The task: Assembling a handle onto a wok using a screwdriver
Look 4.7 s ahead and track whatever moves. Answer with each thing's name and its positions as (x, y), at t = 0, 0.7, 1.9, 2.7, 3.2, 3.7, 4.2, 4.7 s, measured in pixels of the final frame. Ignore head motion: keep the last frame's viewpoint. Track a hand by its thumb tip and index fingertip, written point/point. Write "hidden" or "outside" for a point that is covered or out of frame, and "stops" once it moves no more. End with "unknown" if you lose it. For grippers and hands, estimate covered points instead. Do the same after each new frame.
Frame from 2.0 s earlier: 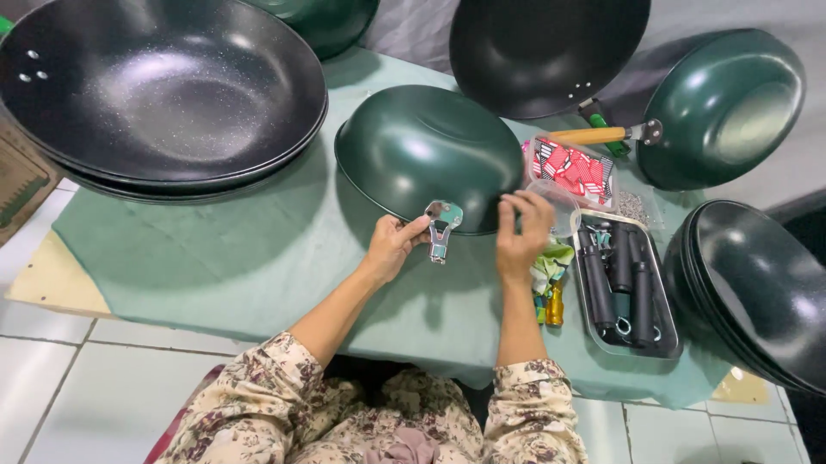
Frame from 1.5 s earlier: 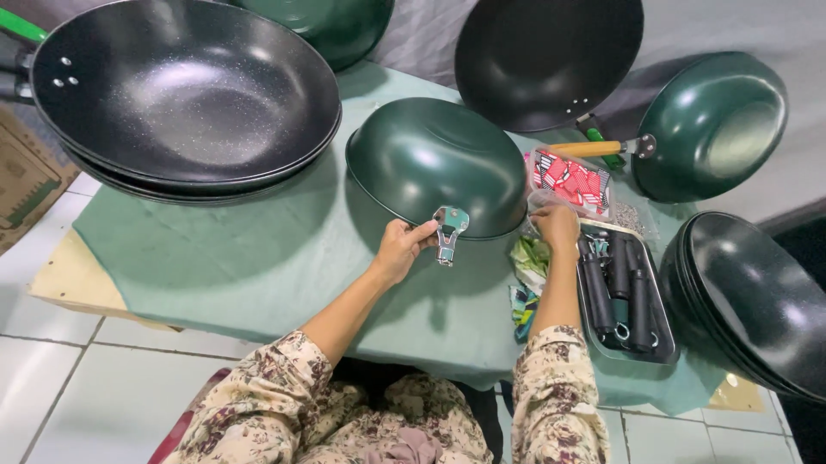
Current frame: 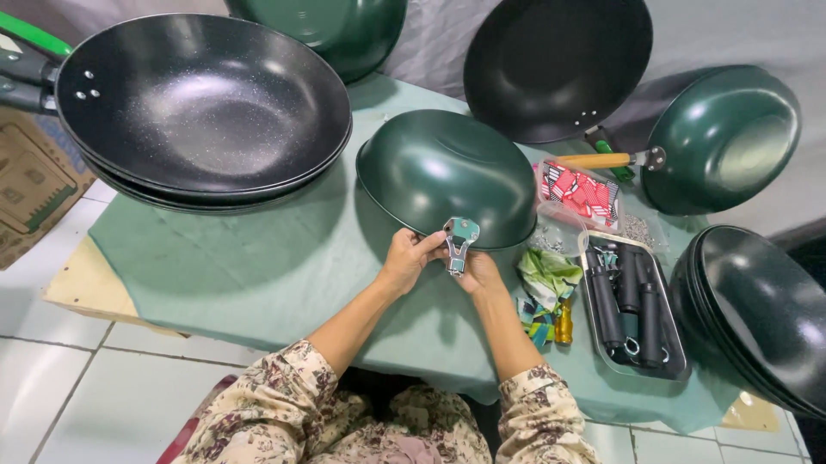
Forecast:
right hand: (457, 233)/(450, 224) (463, 228)/(451, 223) (540, 221)/(542, 216) (538, 216)/(538, 214) (531, 195)/(535, 185) (448, 219)/(439, 215) (453, 221)/(435, 214) (447, 221)/(442, 217)

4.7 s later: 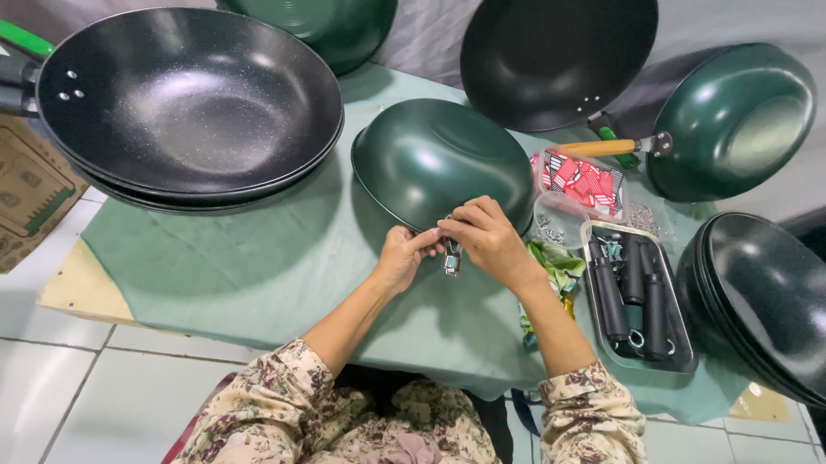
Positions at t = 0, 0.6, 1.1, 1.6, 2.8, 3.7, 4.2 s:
right hand: (445, 226)/(440, 222) (442, 228)/(447, 229) (442, 229)/(448, 228) (446, 230)/(444, 226) (442, 231)/(448, 224) (454, 234)/(453, 221) (474, 234)/(449, 225)

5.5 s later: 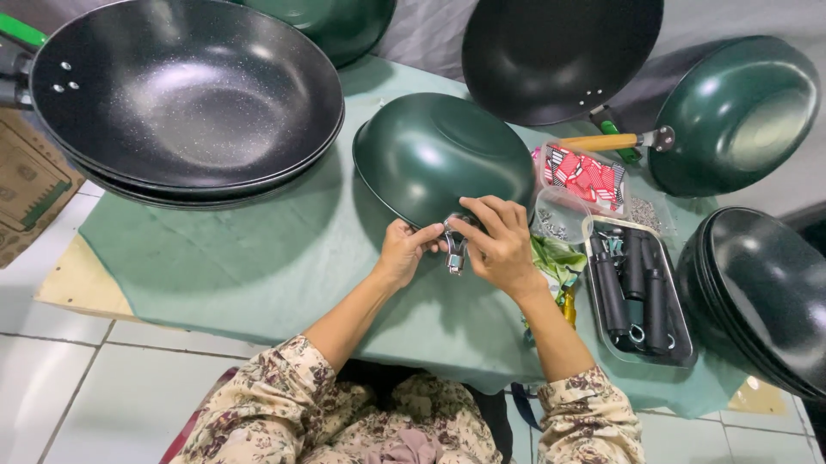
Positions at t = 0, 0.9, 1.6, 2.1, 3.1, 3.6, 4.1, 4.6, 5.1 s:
right hand: (474, 227)/(450, 221) (466, 224)/(451, 219) (446, 226)/(446, 224) (445, 226)/(449, 222) (442, 225)/(449, 222) (444, 225)/(450, 221) stops

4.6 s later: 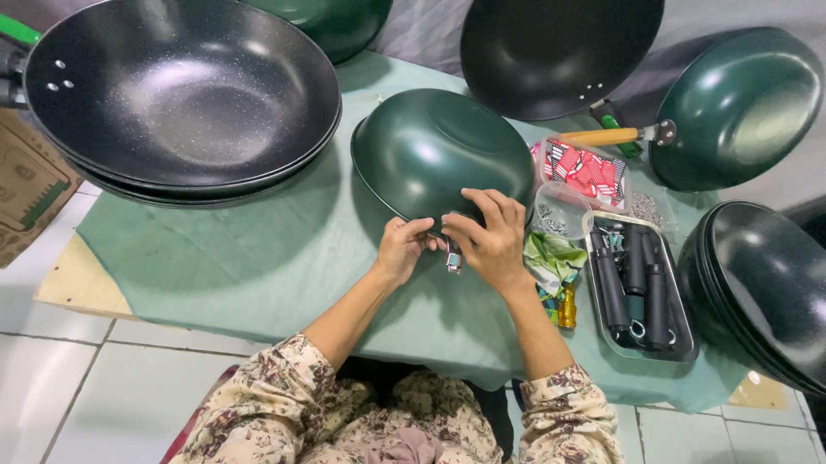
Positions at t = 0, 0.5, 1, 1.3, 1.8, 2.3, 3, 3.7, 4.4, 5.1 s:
green wok with black interior: (443, 155) (443, 156) (443, 156) (443, 157) (444, 157) (444, 157) (444, 157) (443, 158) (440, 176) (479, 186)
metal handle bracket: (453, 246) (453, 246) (454, 246) (453, 245) (454, 246) (453, 246) (455, 246) (452, 244) (446, 255) (427, 256)
left hand: (431, 222)/(437, 227) (432, 223)/(437, 229) (431, 221)/(435, 229) (432, 219)/(439, 230) (432, 218)/(440, 231) (431, 217)/(438, 229) (433, 218)/(440, 229) (431, 217)/(438, 231) (423, 239)/(428, 257) (397, 236)/(405, 207)
right hand: (443, 223)/(448, 217) (447, 225)/(451, 221) (444, 226)/(446, 221) (444, 225)/(448, 219) (446, 227)/(449, 219) (444, 226)/(450, 220) (443, 227)/(448, 221) (455, 239)/(453, 228) (511, 242)/(521, 241) (555, 239)/(572, 227)

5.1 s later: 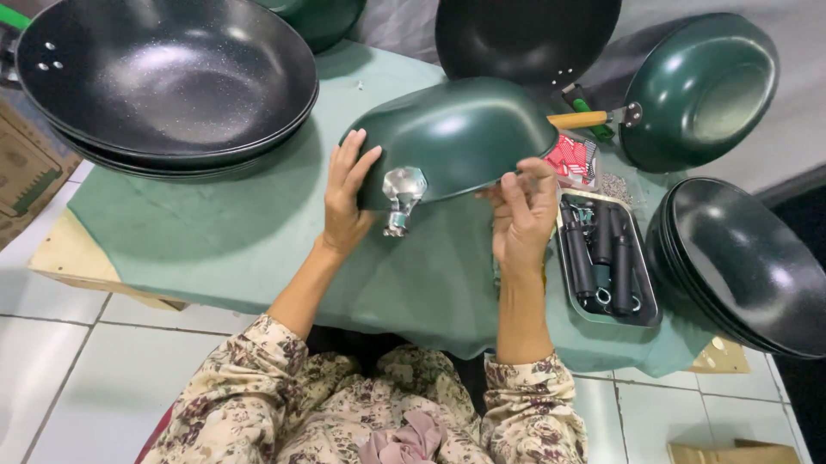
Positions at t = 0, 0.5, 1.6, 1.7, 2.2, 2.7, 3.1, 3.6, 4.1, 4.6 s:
green wok with black interior: (449, 142) (422, 118) (419, 159) (420, 163) (420, 163) (420, 163) (420, 163) (420, 163) (425, 159) (451, 142)
metal handle bracket: (401, 198) (322, 121) (306, 169) (309, 172) (309, 172) (309, 172) (309, 172) (309, 172) (313, 177) (316, 138)
yellow-handled screwdriver: (540, 265) (540, 265) hidden hidden (544, 281) (546, 325) (490, 254) (424, 155) (427, 190) (454, 161)
left hand: (374, 180)/(379, 148) (350, 175)/(328, 134) (368, 222)/(371, 214) (405, 257)/(414, 252) (544, 271)/(551, 262) (547, 306)/(548, 278) (481, 237)/(480, 211) (330, 184)/(303, 180) (360, 193)/(339, 175) (358, 161)/(343, 118)
right hand: (511, 177)/(524, 167) (447, 225)/(457, 206) (518, 224)/(518, 210) (534, 241)/(534, 226) (539, 287)/(553, 263) (556, 361)/(575, 333) (512, 287)/(510, 262) (449, 178)/(452, 161) (447, 206)/(451, 190) (479, 183)/(485, 167)

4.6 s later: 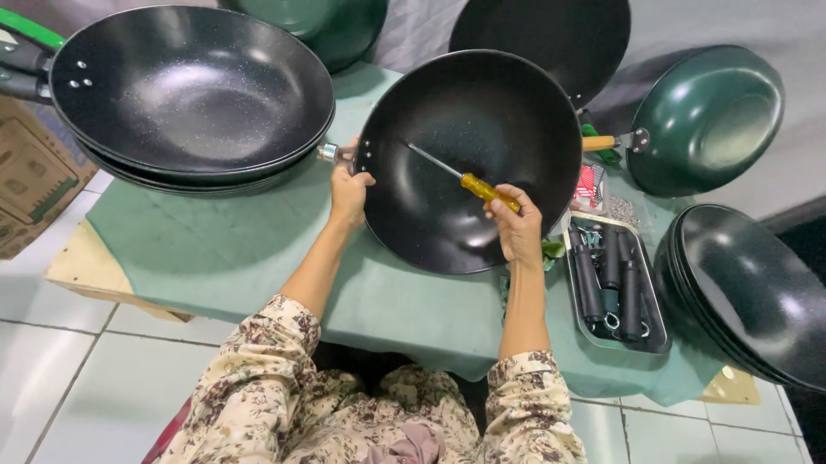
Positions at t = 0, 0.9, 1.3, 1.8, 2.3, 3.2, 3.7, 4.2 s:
metal handle bracket: (336, 153) (340, 166) stops
yellow-handled screwdriver: (467, 179) (442, 173) stops
right hand: (493, 201)/(500, 186) (487, 184)/(493, 173) (491, 184)/(497, 175) (491, 185)/(497, 175) (495, 186)/(502, 176) (489, 187)/(498, 176) stops

